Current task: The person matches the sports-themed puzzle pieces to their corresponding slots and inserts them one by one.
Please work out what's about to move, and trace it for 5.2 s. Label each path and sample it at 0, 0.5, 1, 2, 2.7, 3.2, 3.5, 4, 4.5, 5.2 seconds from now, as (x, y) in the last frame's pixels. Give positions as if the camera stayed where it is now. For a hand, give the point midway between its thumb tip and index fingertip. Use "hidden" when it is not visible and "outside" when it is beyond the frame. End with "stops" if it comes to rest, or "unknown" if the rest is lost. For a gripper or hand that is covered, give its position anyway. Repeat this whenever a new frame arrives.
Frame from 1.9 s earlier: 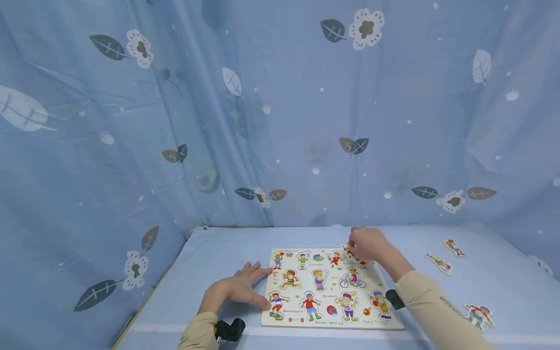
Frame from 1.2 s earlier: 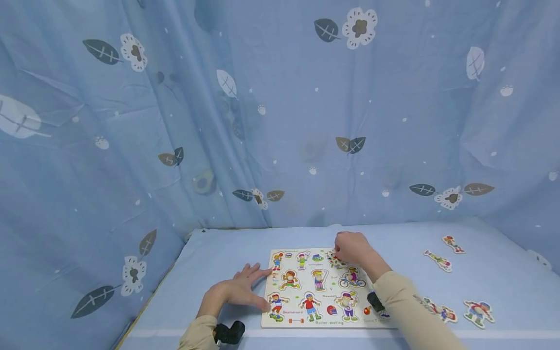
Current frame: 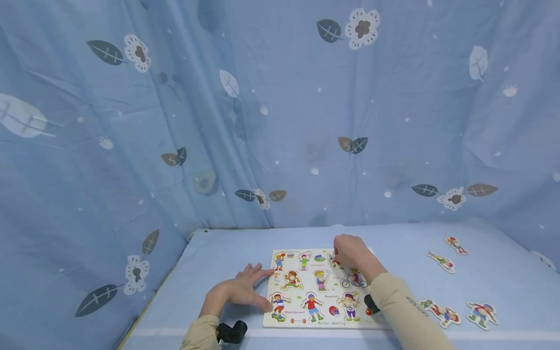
right hand: (334, 258) (335, 260) (339, 259) (359, 259) (389, 246) (420, 238) (427, 243) (437, 253) (440, 260) (439, 259)

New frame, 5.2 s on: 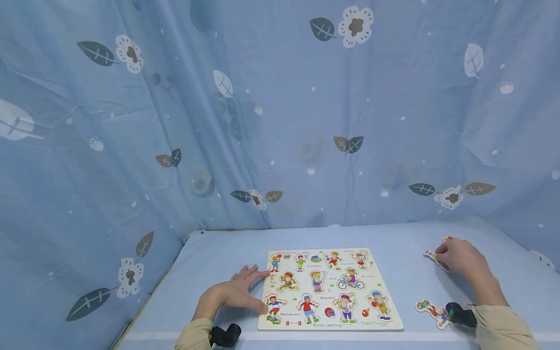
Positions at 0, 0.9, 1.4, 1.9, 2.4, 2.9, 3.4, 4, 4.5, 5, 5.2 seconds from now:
slim athlete puzzle piece in green and pink: (437, 260) (423, 250) (409, 248) (400, 248) (379, 248) (359, 249) (343, 251) (322, 258) (309, 261) (302, 262) (300, 263)
right hand: (436, 259) (423, 251) (408, 249) (398, 251) (377, 249) (358, 251) (341, 253) (323, 261) (308, 262) (301, 261) (300, 262)

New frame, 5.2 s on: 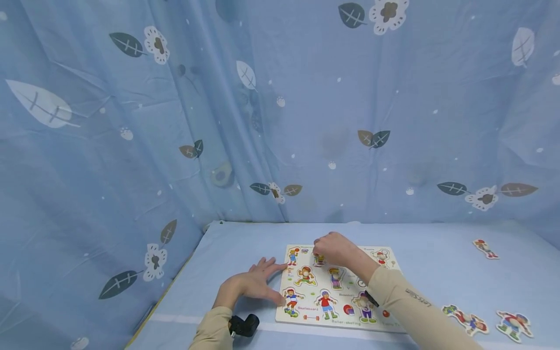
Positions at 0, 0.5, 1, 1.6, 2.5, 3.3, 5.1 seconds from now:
right hand: (318, 258) (315, 261) (316, 261) (320, 257) (355, 258) (423, 240) unknown

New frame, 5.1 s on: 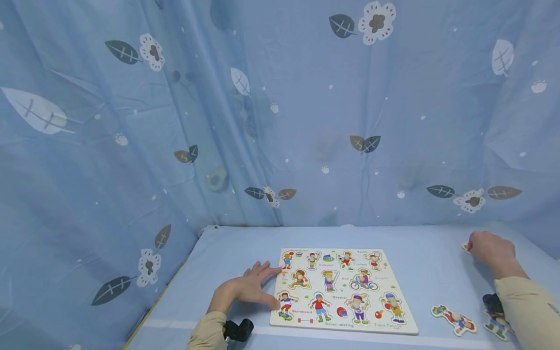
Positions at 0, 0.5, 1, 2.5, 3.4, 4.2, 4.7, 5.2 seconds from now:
basketball player puzzle piece: hidden hidden (454, 240) (355, 229) (300, 247) (288, 258) stops

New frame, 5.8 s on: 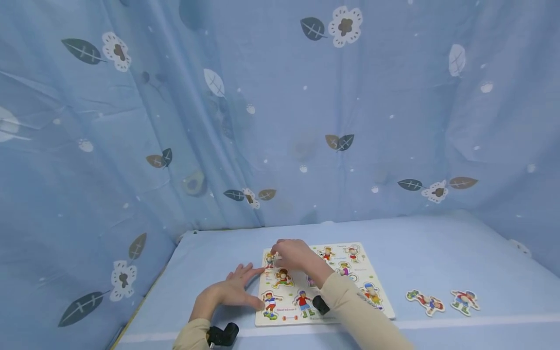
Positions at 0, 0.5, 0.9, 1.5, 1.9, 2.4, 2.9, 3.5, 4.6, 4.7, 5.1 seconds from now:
skateboarder puzzle piece: (425, 301) (425, 301) (425, 301) (425, 301) (425, 301) (425, 301) (425, 301) (424, 302) (424, 292) (423, 291) (406, 281)
right hand: (271, 261) (286, 265) (299, 266) (322, 268) (346, 272) (379, 282) (414, 298) (423, 305) (421, 297) (419, 295) (398, 283)

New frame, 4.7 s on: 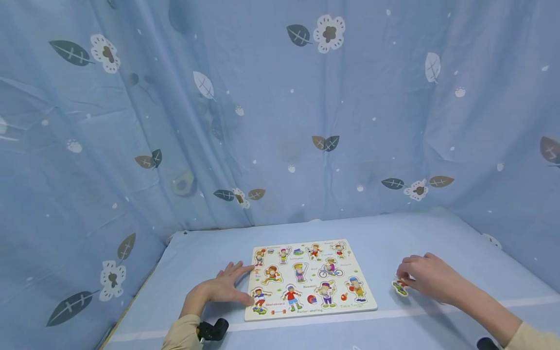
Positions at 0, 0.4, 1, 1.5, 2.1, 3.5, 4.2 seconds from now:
skateboarder puzzle piece: (403, 283) (387, 274) (321, 274) (280, 286) (262, 301) stops
right hand: (399, 287) (380, 276) (317, 275) (276, 285) (257, 297) (259, 298) (309, 281)

